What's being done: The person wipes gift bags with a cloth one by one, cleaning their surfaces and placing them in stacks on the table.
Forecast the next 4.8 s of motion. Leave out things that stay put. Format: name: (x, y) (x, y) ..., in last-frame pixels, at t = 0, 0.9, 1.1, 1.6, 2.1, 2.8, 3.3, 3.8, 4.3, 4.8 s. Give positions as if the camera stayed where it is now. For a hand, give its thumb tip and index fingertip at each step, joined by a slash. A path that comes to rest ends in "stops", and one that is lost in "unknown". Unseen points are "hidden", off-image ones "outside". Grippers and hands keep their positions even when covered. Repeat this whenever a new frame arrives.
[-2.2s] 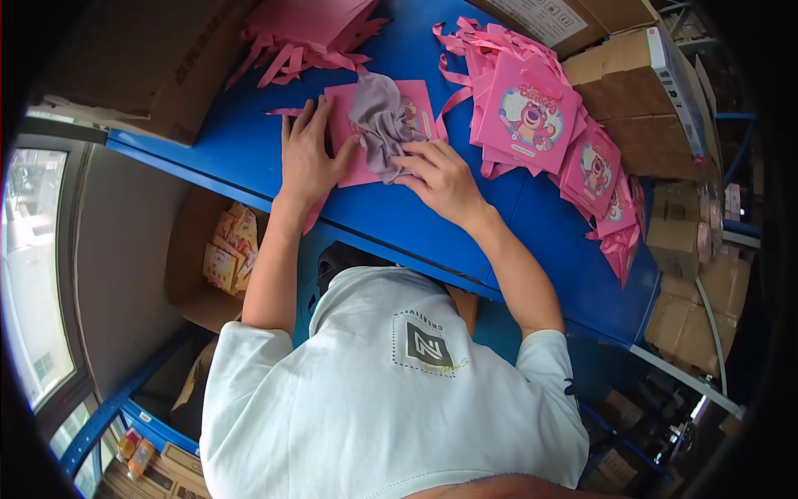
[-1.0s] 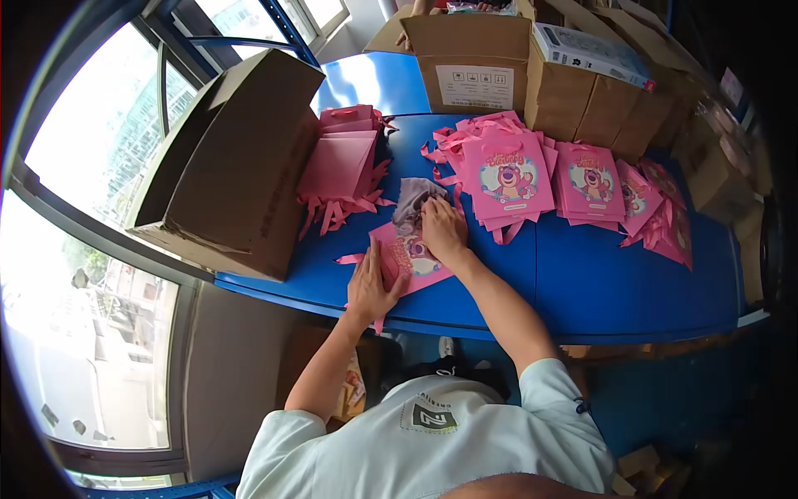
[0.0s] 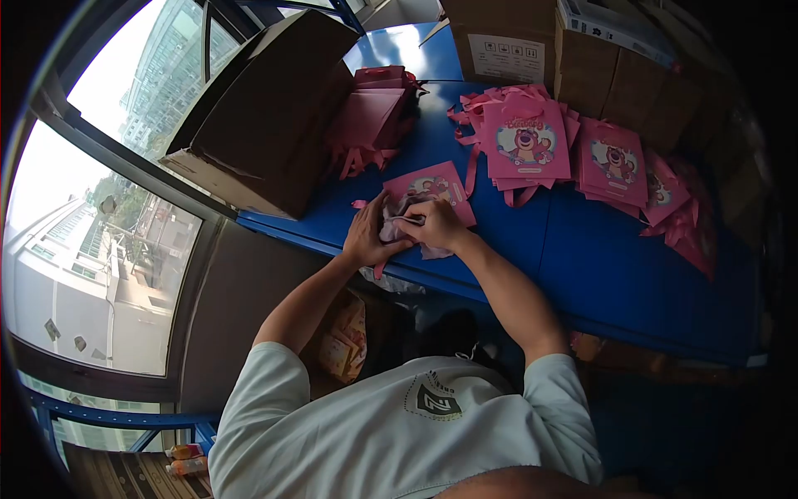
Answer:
grey-lilac wiping cloth: (409, 222) (402, 176) (401, 187) (402, 230) (403, 218) (434, 173) (437, 177) (424, 162) (413, 191) (458, 223)
pink bear-print gift bag: (426, 203) (421, 201) (427, 201) (427, 201) (427, 203) (418, 200) (419, 188) (398, 219) (418, 237) (421, 223)
left hand: (410, 246)/(386, 193) (409, 242)/(382, 191) (410, 244)/(384, 190) (409, 247)/(386, 194) (411, 249)/(389, 193) (413, 243)/(391, 196) (393, 215)/(388, 198) (368, 181)/(378, 178) (388, 201)/(388, 196) (392, 205)/(393, 204)
right hand: (399, 222)/(403, 219) (397, 211)/(399, 178) (393, 228)/(387, 200) (398, 212)/(414, 223) (398, 217)/(400, 208) (438, 173)/(444, 169) (449, 156)/(450, 161) (426, 174)/(422, 157) (403, 218)/(393, 210) (442, 269)/(434, 244)

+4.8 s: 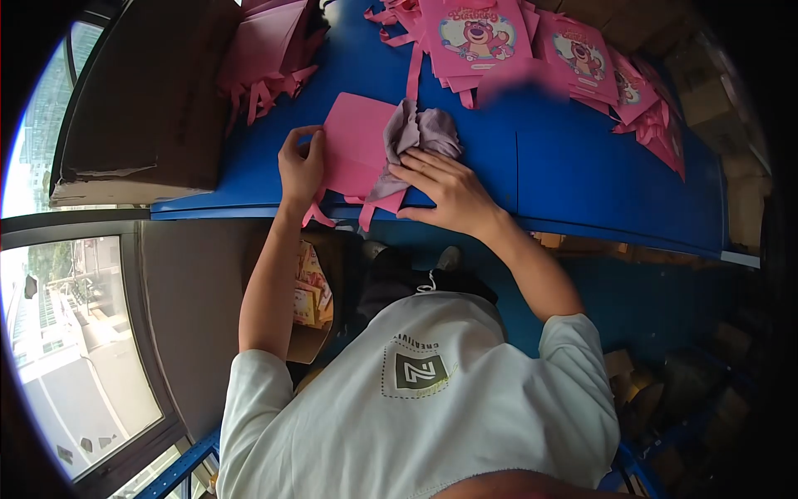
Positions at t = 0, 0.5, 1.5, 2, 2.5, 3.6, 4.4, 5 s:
grey-lilac wiping cloth: (416, 140) (453, 145) hidden hidden (539, 130) outside (307, 25) (292, 34)
pink bear-print gift bag: (367, 150) (392, 160) hidden hidden (541, 111) (465, 35) hidden hidden
pink bear-print gift bag: hidden hidden hidden hidden hidden (168, 80) (197, 74) (121, 108)
left hand: (323, 137)/(323, 135) (331, 142)/(341, 142) unknown
right hand: (409, 200)/(393, 173) (454, 178)/(449, 159) unknown

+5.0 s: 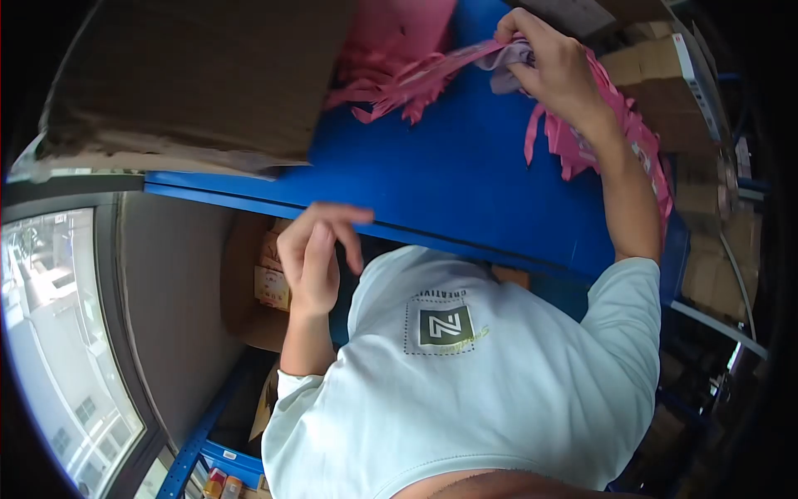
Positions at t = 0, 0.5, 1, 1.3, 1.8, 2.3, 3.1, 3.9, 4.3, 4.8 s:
grey-lilac wiping cloth: (509, 65) (541, 188) (497, 168) (493, 141) (465, 116) (518, 138) (500, 98) (503, 151) stops
pink bear-print gift bag: (455, 60) (506, 156) (525, 157) (529, 145) (521, 170) (503, 189) (514, 176) (521, 205) (511, 215) (519, 214)
pink bear-print gift bag: hidden (463, 153) (453, 145) (447, 141) stops
left hand: (311, 230)/(361, 213) (426, 161)/(406, 141) (458, 150)/(447, 129) (457, 160)/(448, 135) (457, 175)/(455, 148) (460, 171)/(455, 148) (462, 172)/(455, 146) (476, 262)/(486, 237) (408, 322)/(416, 300) (336, 347)/(328, 352)
right hand: (503, 61)/(505, 43) (541, 179)/(544, 166) (476, 209)/(467, 185) (477, 170)/(470, 143) (462, 135)/(445, 120) (511, 166)/(502, 149) (493, 125)/(486, 105) (491, 187)/(491, 160) stops

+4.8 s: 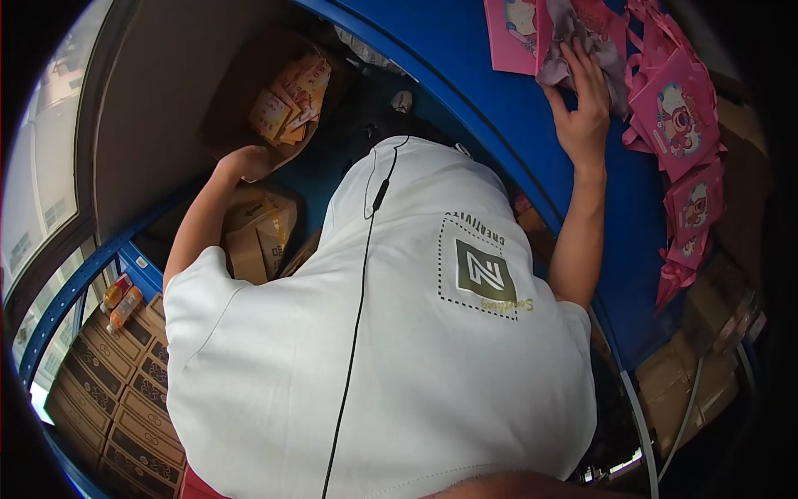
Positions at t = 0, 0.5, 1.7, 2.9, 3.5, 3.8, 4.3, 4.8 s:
grey-lilac wiping cloth: (580, 52) (701, 157) (634, 82) (585, 107) (649, 174) (672, 234) (633, 243) (542, 40)
pink bear-print gift bag: (581, 40) (652, 66) (550, 74) (555, 61) (552, 63) (733, 222) (693, 214) (693, 214)
pink bear-print gift bag: (516, 25) (516, 25) (516, 25) (516, 25) (516, 25) (516, 25) (535, 26) (537, 14)
left hand: (277, 173)/(268, 176) outside outside/(553, 5) outside outside (562, 4)/(565, 8) (500, 10)/outside (501, 8)/outside
right hand: (549, 79)/(562, 47) (672, 117)/(669, 108) (575, 61)/(621, 51) (524, 136)/(545, 109) (646, 180)/(662, 181) (703, 246)/(694, 248) (664, 267)/(657, 257) (519, 84)/(534, 46)

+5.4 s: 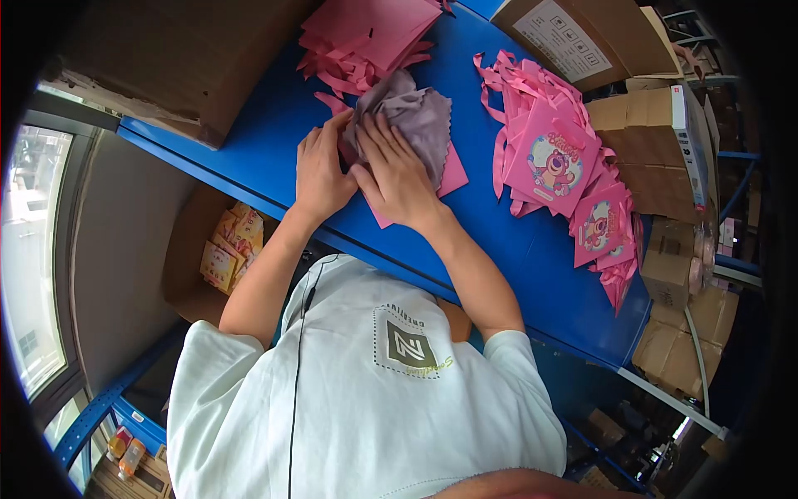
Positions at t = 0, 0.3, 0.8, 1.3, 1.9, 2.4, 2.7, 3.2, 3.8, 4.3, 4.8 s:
grey-lilac wiping cloth: (405, 125) (433, 159) (422, 131) (395, 175) (423, 217) (416, 202) (419, 209) (440, 245) (446, 255) (500, 274) (519, 186)
pink bear-print gift bag: (401, 160) (409, 162) (423, 163) (432, 184) (504, 232) (504, 232) (504, 232) (504, 232) (476, 239) (500, 225) (454, 200)
left hand: (365, 160)/(352, 117) (372, 156)/(356, 119) (349, 149)/(348, 124) (347, 143)/(347, 123) (373, 164)/(379, 146) (362, 163)/(374, 149) (360, 159)/(369, 148) (365, 158)/(370, 149) (365, 156)/(367, 149) (380, 161)/(382, 150) (405, 179)/(414, 172)
right hand: (356, 169)/(366, 128) (411, 215)/(406, 178) (355, 179)/(380, 127) (361, 232)/(350, 201) (396, 271)/(393, 242) (386, 255)/(381, 231) (392, 264)/(395, 238) (421, 291)/(430, 260) (445, 275)/(449, 266) (500, 270)/(511, 267) (498, 198)/(513, 187)

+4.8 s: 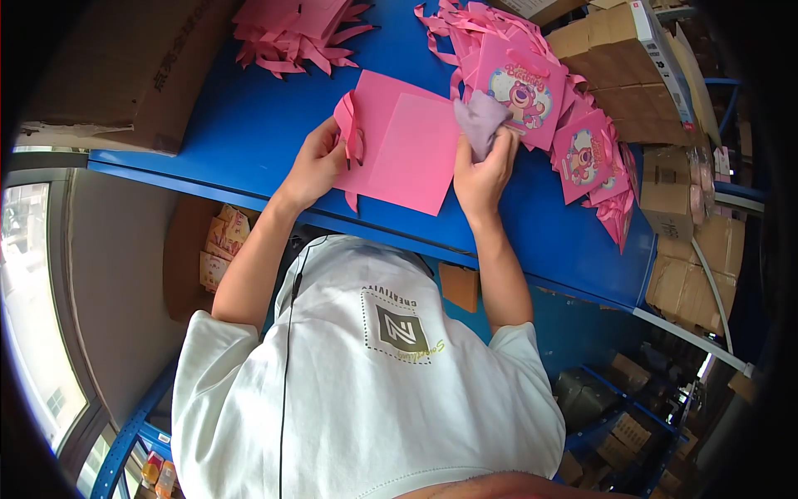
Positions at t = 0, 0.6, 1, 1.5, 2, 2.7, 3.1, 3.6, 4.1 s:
grey-lilac wiping cloth: (480, 121) (379, 137) (374, 134) (438, 90) (452, 97) (445, 93) (437, 88) stops
pink bear-print gift bag: (401, 142) (376, 132) (388, 133) (379, 132) (572, 20) (542, 95) stops
left hand: (356, 137)/(365, 129) (327, 124)/(347, 128) (335, 118)/(354, 118) (322, 121)/(331, 117) (533, 69)/(572, 46) (377, 35)/(370, 3) (302, 62)/(283, 30) (303, 59)/(300, 26) (241, 8)/(241, 3)
right hand: (460, 138)/(474, 124) (371, 198)/(367, 171) (359, 177)/(353, 145) (431, 116)/(436, 95) (438, 118)/(437, 116) stops

